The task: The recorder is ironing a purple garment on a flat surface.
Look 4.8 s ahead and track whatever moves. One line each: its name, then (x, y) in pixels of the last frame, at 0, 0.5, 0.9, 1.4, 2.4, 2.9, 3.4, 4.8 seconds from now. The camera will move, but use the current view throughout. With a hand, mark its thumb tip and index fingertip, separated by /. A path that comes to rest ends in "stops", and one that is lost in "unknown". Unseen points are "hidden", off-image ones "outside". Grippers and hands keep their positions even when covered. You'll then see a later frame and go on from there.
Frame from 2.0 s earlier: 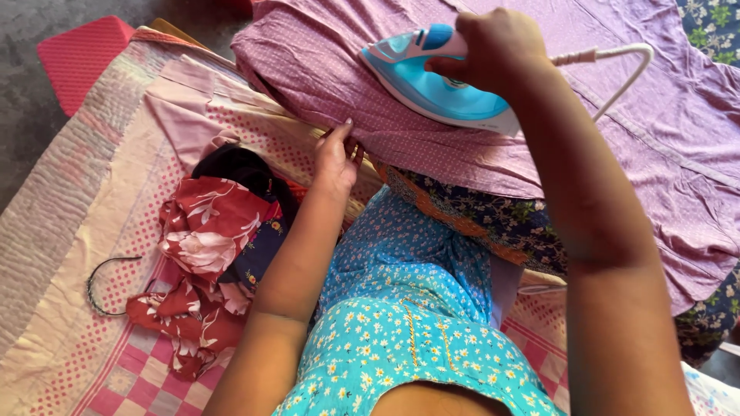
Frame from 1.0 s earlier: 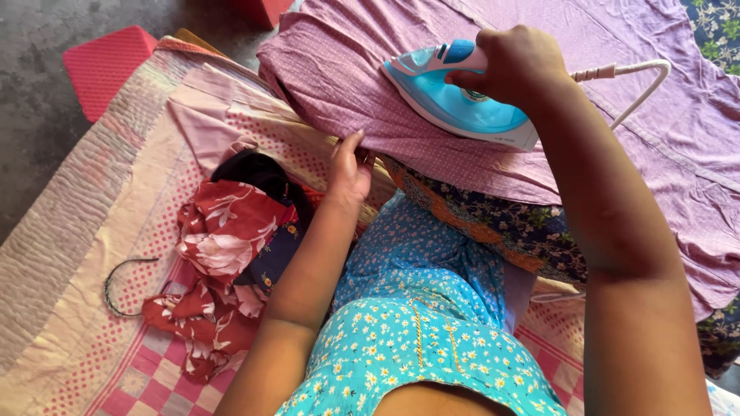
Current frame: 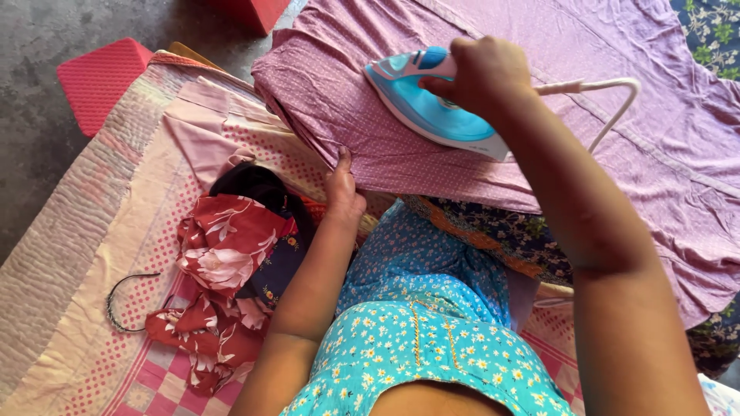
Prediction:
blue and white steam iron: (437, 105) (430, 105) (421, 102) (409, 86) (453, 100) (509, 113) (572, 149) (535, 142)
left hand: (344, 145)/(349, 145) (349, 140)/(346, 140) (327, 131)/(288, 126) (367, 101)/(319, 54) (358, 109)/(321, 63) (452, 187)/(461, 170) (454, 196)/(463, 188) (497, 205)/(505, 201)
right hand: (422, 86)/(461, 67) (413, 85)/(450, 66) (406, 86)/(446, 65) (392, 68)/(428, 51) (443, 87)/(478, 66) (509, 98)/(537, 85) (580, 135)/(605, 125) (529, 120)/(565, 119)

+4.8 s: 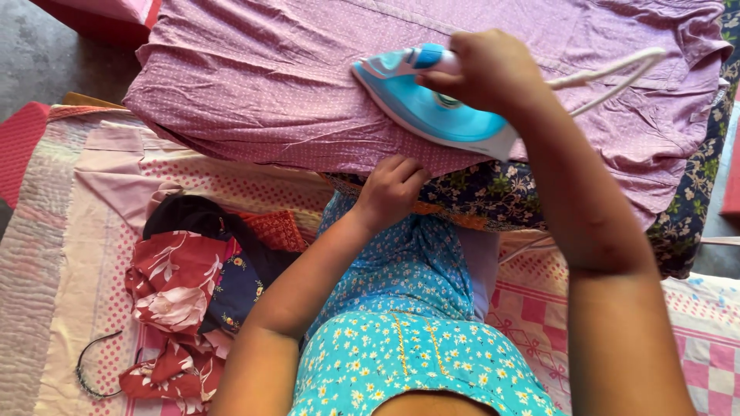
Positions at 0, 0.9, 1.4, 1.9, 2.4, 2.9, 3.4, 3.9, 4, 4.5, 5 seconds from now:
blue and white steam iron: (437, 103) (472, 108) (488, 115) (443, 86) (461, 107) (427, 98) (435, 114) (415, 114) (416, 114) (336, 115) (404, 127)
purple patterned garment: (445, 64) (445, 56) (445, 56) (445, 56) (445, 56) (434, 64) (442, 68) (417, 63) (418, 64) (424, 78) (413, 71)
left hand: (420, 182)/(426, 175) (385, 85)/(376, 80) (368, 82)/(364, 79) (371, 106)/(364, 82) (386, 151)/(340, 78) (401, 178)/(405, 155) (391, 177)/(399, 166) (344, 160)/(333, 158) (333, 157)/(325, 156) (317, 156)/(316, 150) (320, 161)/(323, 156)
right hand: (421, 83)/(461, 67) (461, 77)/(506, 67) (476, 100)/(514, 81) (431, 68)/(466, 47) (449, 98)/(485, 78) (412, 91)/(446, 64) (424, 107)/(456, 83) (407, 112)/(439, 83) (408, 111)/(440, 82) (317, 111)/(347, 75) (393, 121)/(427, 95)

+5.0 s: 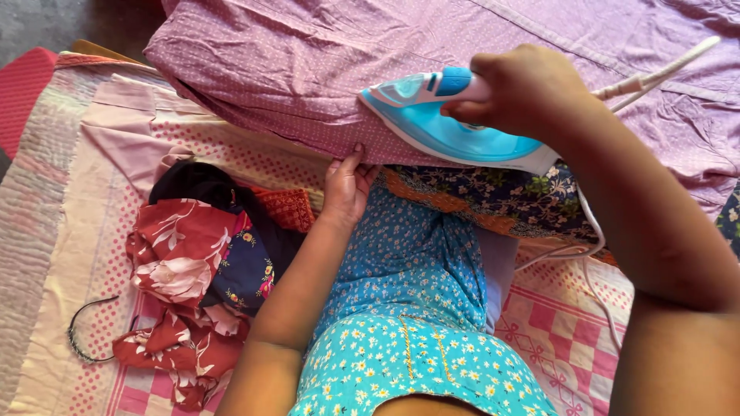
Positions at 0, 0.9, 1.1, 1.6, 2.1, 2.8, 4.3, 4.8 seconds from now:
blue and white steam iron: (459, 122) (451, 107) (404, 104) (434, 102) (390, 84) (465, 92) (464, 79) (406, 43)
left hand: (358, 148)/(360, 142) (346, 144)/(341, 135) (327, 142)/(301, 137) (384, 136)/(315, 88) (390, 132)/(316, 82) (387, 138)/(315, 85) (381, 111)/(311, 48) (387, 80)/(312, 28)
right hand: (450, 115)/(488, 90) (439, 104)/(475, 71) (388, 101)/(423, 66) (423, 99)/(456, 68) (371, 76)/(409, 44) (449, 76)/(492, 58) (452, 58)/(498, 45) (391, 17)/(437, 9)

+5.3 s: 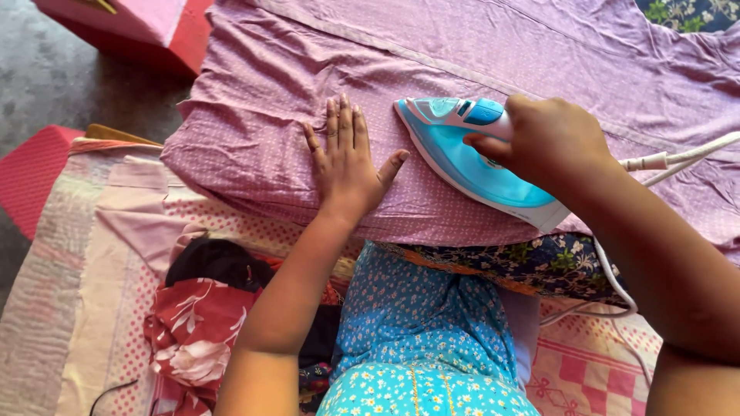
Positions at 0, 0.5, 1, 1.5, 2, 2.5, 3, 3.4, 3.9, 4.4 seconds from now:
blue and white steam iron: (481, 161) (401, 97) (461, 135) (412, 99) (462, 151) (422, 116) (472, 155) (457, 140) (487, 168) (475, 132)
left hand: (407, 152)/(351, 105) (405, 153)/(355, 103) (406, 157)/(350, 108) (405, 156)/(341, 108) (405, 165)/(345, 119) (405, 165)/(348, 120) (405, 169)/(349, 123) (403, 169)/(351, 124) (425, 127)/(415, 79) (419, 88)/(406, 55)
right hand: (467, 146)/(514, 128) (381, 73)/(427, 60) (441, 120)/(490, 102) (393, 78)/(438, 64) (447, 136)/(491, 119) (405, 85)/(431, 73) (468, 122)/(480, 103) (450, 103)/(469, 93) (494, 138)/(515, 118) (480, 91)/(505, 91)

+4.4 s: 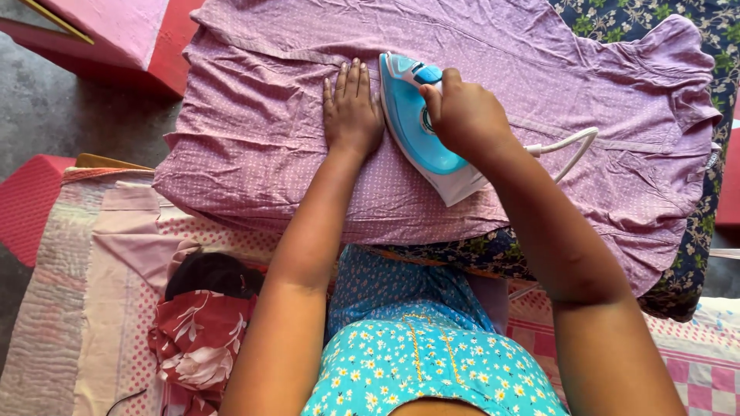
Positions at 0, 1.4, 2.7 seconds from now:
blue and white steam iron: (427, 127) (423, 86) (440, 79)
left hand: (377, 95)/(361, 66) (371, 102)/(359, 70) (399, 135)/(374, 99)
right hand: (424, 90)/(448, 89) (416, 44)/(442, 42) (438, 41)/(467, 16)

